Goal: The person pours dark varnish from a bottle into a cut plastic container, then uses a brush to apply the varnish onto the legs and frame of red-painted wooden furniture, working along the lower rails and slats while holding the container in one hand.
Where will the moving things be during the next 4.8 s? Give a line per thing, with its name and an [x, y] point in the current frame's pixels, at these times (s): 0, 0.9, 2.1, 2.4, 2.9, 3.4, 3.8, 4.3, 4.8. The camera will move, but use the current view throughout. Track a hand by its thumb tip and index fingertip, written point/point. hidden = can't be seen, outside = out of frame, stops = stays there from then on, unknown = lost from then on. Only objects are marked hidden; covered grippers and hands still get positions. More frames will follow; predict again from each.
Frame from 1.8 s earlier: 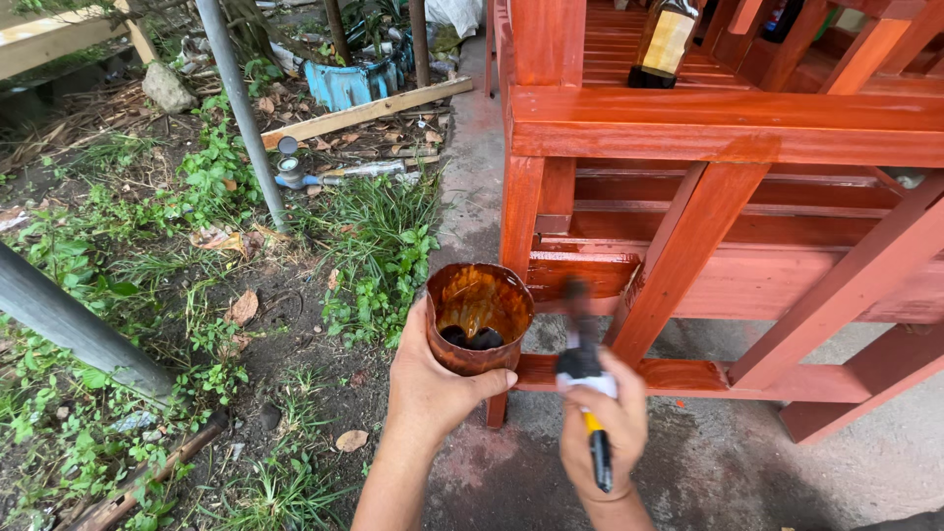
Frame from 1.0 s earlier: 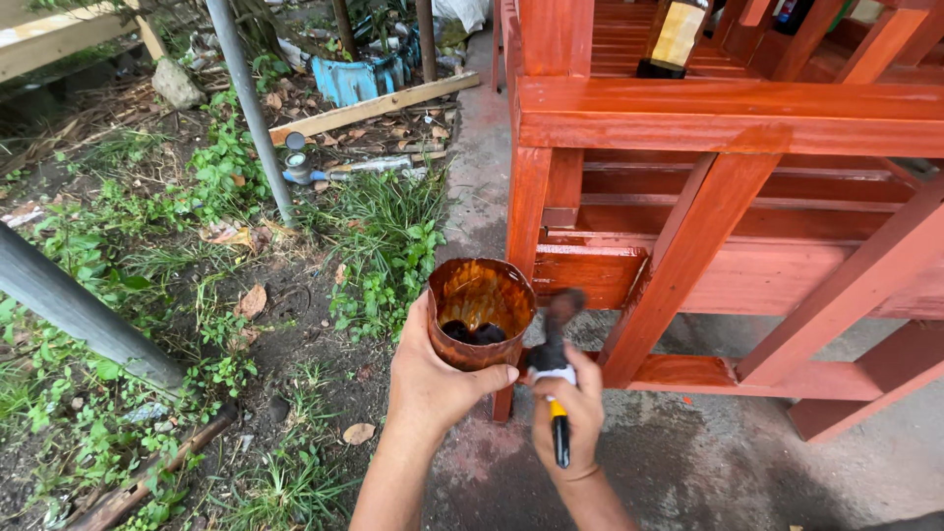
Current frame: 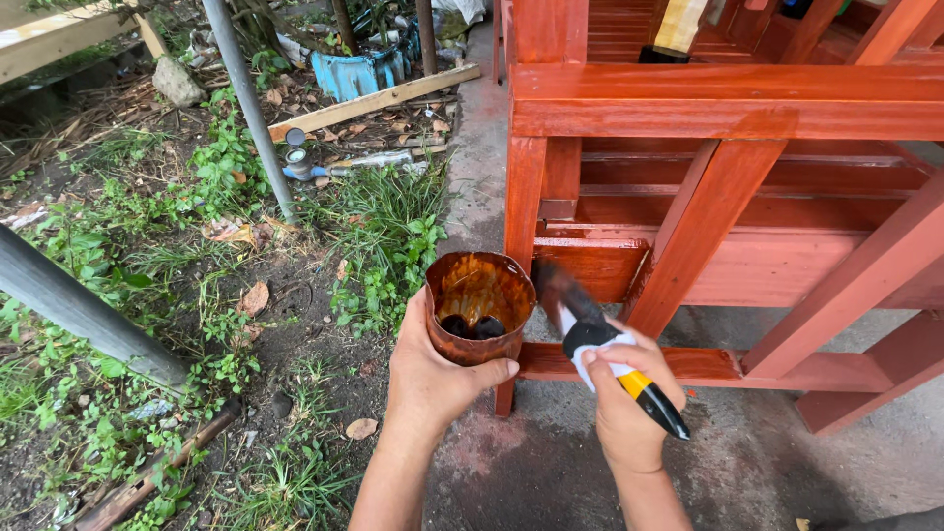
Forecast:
paintbrush with black and yellow handle: [602, 348] [584, 338] [615, 336] [605, 366] [656, 291] [613, 298] [587, 361] [594, 342] [585, 354]
left hand: [517, 369]/[455, 281] [513, 368]/[454, 282] [525, 365]/[457, 276] [514, 368]/[450, 280] [520, 368]/[453, 275] [509, 369]/[447, 281] [502, 369]/[431, 280] [514, 366]/[452, 281] [515, 367]/[447, 280]
right hand: [589, 355]/[601, 353] [584, 362]/[575, 348] [599, 342]/[600, 347] [591, 380]/[591, 380] [635, 288]/[654, 301] [600, 307]/[621, 310] [572, 377]/[589, 376] [576, 352]/[593, 356] [574, 354]/[590, 359]

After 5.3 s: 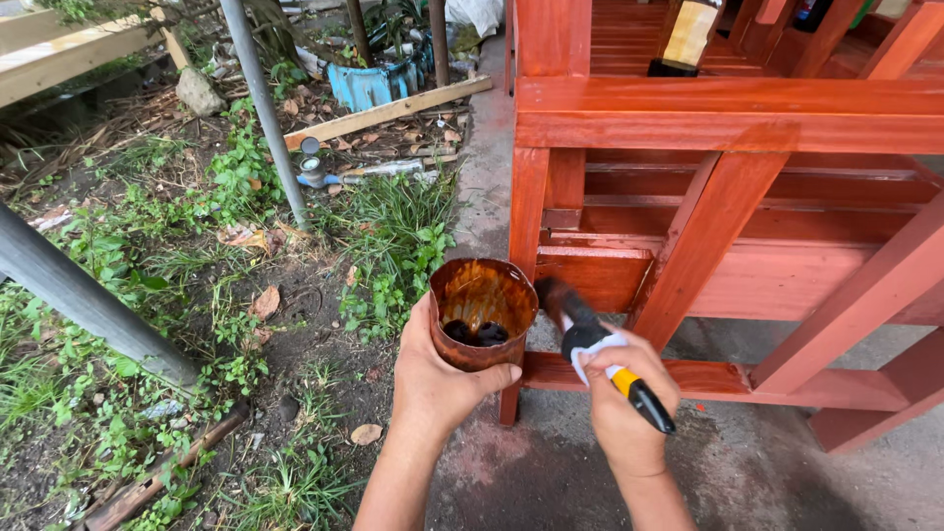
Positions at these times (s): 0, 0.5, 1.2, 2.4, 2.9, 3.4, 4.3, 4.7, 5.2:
paintbrush with black and yellow handle: [596, 350] [586, 351] [569, 359] [601, 366] [624, 262] [616, 347] [628, 257] [598, 363] [631, 242]
left hand: [519, 377]/[455, 289] [519, 372]/[451, 286] [516, 371]/[455, 283] [528, 369]/[458, 282] [530, 363]/[460, 277] [526, 359]/[459, 276] [526, 362]/[467, 278] [516, 359]/[452, 277] [514, 359]/[450, 280]
right hand: [583, 360]/[594, 362] [585, 378]/[580, 369] [567, 377]/[554, 378] [584, 374]/[603, 377] [619, 273]/[623, 269] [609, 374]/[594, 373] [610, 290]/[617, 284] [577, 396]/[586, 374] [629, 251]/[628, 241]

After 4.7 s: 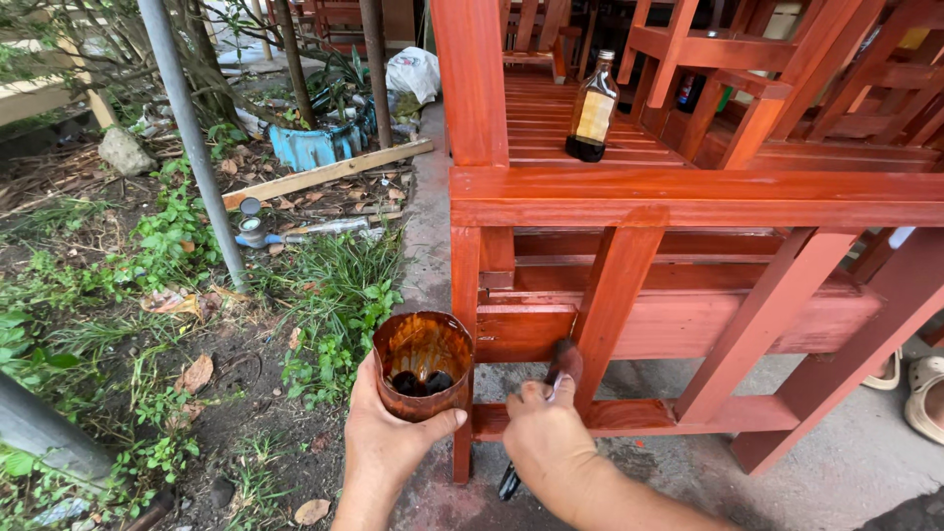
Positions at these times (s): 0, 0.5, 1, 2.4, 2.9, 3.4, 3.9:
paintbrush with black and yellow handle: [543, 410] [560, 297] [562, 281] [557, 275] [537, 305] [543, 299] [533, 322]
right hand: [525, 445]/[533, 422] [559, 304]/[557, 296] [544, 283]/[559, 280] [541, 276]/[553, 266] [525, 312]/[533, 308] [541, 323]/[533, 313] [545, 339]/[534, 338]

